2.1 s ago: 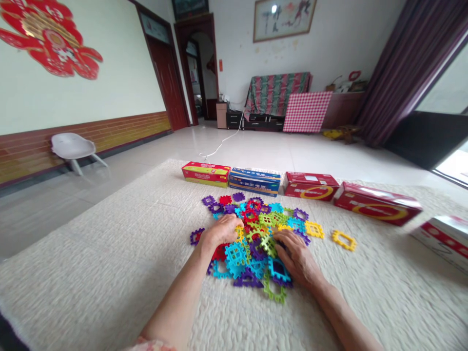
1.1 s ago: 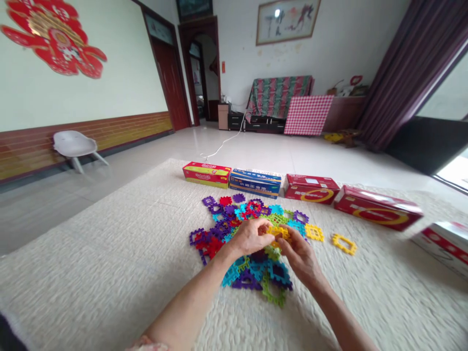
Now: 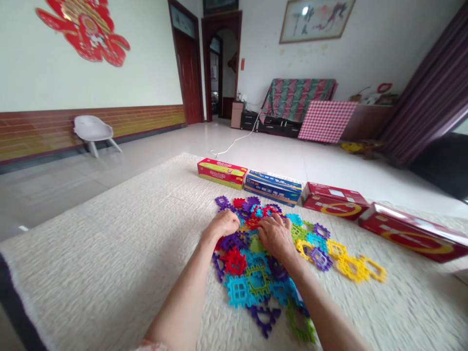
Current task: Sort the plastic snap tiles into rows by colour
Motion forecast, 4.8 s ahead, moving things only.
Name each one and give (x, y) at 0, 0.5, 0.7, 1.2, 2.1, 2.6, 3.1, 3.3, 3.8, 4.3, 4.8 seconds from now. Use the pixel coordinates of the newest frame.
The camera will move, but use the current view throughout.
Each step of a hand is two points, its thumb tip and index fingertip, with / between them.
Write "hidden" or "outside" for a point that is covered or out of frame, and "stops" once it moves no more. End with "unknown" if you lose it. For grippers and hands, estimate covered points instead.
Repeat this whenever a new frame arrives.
solid yellow square snap tile: (245, 227) (245, 227) (245, 227) (241, 226) (271, 222) (383, 257) (397, 270) stops
solid yellow square snap tile: hidden hidden hidden hidden hidden hidden hidden hidden (283, 250) (308, 235) (364, 254)
left hand: (235, 225)/(240, 227) (232, 222)/(235, 218) (231, 225)/(234, 224) (230, 219)/(232, 222) (260, 214)/(262, 217) (292, 233)/(296, 228) (267, 224)/(274, 224) (264, 222)/(271, 221) (268, 229)/(275, 223) (271, 224)/(275, 222) (279, 225)/(282, 219)
right hand: (259, 226)/(256, 228) (250, 225)/(248, 226) (251, 224)/(251, 230) (253, 222)/(251, 226) (279, 218)/(272, 220) (375, 253)/(378, 246) (333, 248)/(324, 241) (296, 245)/(287, 239) (290, 255)/(282, 241) (317, 236)/(311, 234) (356, 241)/(347, 234)

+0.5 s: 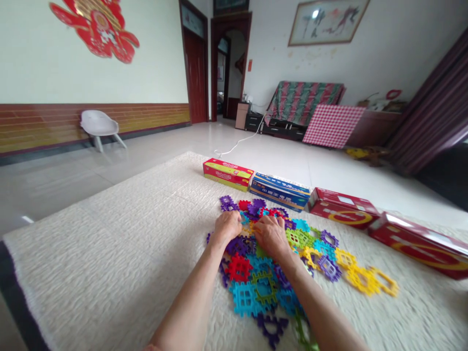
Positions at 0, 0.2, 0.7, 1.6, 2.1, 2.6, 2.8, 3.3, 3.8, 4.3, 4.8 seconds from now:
solid yellow square snap tile: (247, 230) (247, 230) (247, 229) (282, 228) (398, 271) (421, 289) stops
solid yellow square snap tile: hidden hidden hidden hidden hidden hidden hidden (291, 257) (317, 243) (375, 265) (375, 265)
left hand: (238, 224)/(241, 221) (236, 228)/(240, 227) (236, 222)/(237, 224) (268, 218)/(270, 222) (301, 239)/(304, 235) (274, 229)/(281, 229) (271, 226)/(278, 226) (274, 234)/(282, 228) (279, 229)/(282, 227) (286, 231)/(289, 224) (272, 229)/(279, 231)
right hand: (256, 229)/(254, 229) (257, 228)/(257, 234) (259, 226)/(257, 230) (290, 224)/(281, 225) (389, 266)/(391, 258) (344, 258)/(335, 250) (305, 253)/(295, 246) (299, 263)/(290, 248) (328, 244)/(321, 242) (367, 252)/(357, 244) (307, 269)/(298, 265)

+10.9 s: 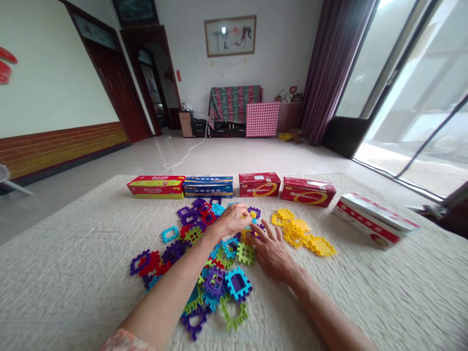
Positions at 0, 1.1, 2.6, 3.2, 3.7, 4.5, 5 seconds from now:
yellow frame snap tile: (251, 220) (282, 227) hidden hidden hidden hidden hidden
left hand: (247, 217)/(248, 223) (208, 228)/(215, 224) (179, 240)/(182, 238) stops
right hand: (261, 250)/(245, 236) (285, 223)/(280, 217) (213, 238)/(218, 228) (243, 270)/(244, 253) (238, 270)/(239, 257) (238, 270)/(237, 262) (239, 274)/(237, 264)

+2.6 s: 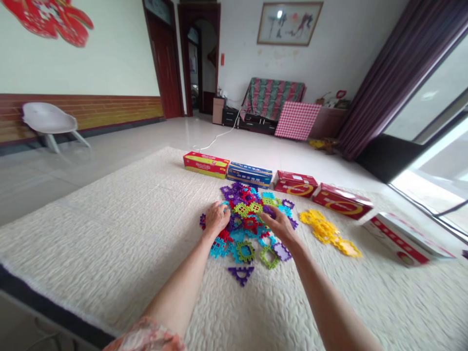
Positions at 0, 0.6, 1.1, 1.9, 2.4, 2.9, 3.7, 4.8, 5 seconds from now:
small solid yellow snap tile: hidden hidden hidden hidden hidden hidden (225, 231) (228, 220) (231, 221)
left hand: (227, 210)/(227, 210) (227, 210)/(228, 210) (228, 210)/(229, 210) (227, 210)/(228, 209) (227, 211)/(228, 211) (218, 210)/(217, 210) (221, 237)/(225, 221) (222, 219)/(224, 219) (226, 220)/(228, 219)
right hand: (263, 215)/(264, 210) (281, 245)/(282, 234) (278, 244)/(277, 235) (278, 243)/(275, 239) (280, 246)/(276, 240) (276, 252)/(279, 235) (258, 268)/(252, 253) (258, 267)/(255, 250) (260, 265)/(257, 249)

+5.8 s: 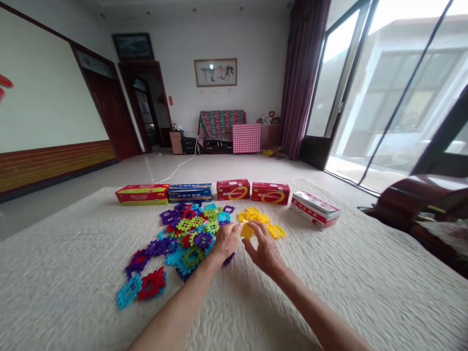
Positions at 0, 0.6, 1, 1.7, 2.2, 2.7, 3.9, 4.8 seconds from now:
small solid yellow snap tile: (247, 231) hidden hidden hidden hidden hidden (270, 213) (271, 213)
left hand: (239, 222)/(242, 233) (256, 211)/(253, 207) (257, 214)/(256, 212) (254, 217)/(255, 212) (240, 209)/(240, 207) (257, 215)/(261, 214) (249, 208)/(252, 209) (250, 209)/(252, 209)
right hand: (249, 238)/(248, 223) (268, 231)/(271, 216) (274, 216)/(273, 210) (265, 214)/(263, 213) (267, 213)/(264, 213) (267, 212)/(263, 213) (276, 219)/(270, 213) (310, 214)/(310, 199)

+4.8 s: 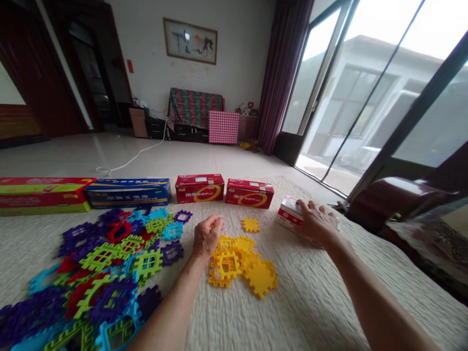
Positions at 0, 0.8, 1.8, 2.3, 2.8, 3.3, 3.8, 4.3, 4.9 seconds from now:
white and red cardboard box: (303, 220) (316, 216) stops
solid yellow square snap tile: (260, 278) (260, 278) (260, 278) (260, 278) (260, 278) (260, 278) (260, 278) (273, 323) (266, 327)
small solid yellow snap tile: hidden hidden (251, 227) (275, 240) (254, 227) stops
left hand: (222, 219)/(224, 219) (221, 220)/(224, 219) (222, 221)/(224, 220) (222, 221)/(225, 220) (222, 222)/(225, 220) (222, 221)/(224, 220) (221, 221)/(224, 220) (218, 242)/(221, 234) (225, 252)/(224, 241)
right hand: (296, 223)/(297, 204) (251, 232)/(245, 222) (262, 231)/(256, 229) (284, 249)/(269, 228) (261, 234)/(252, 221) (259, 236)/(251, 224) (259, 246)/(255, 240) (267, 296)/(265, 267) (263, 305)/(260, 278)

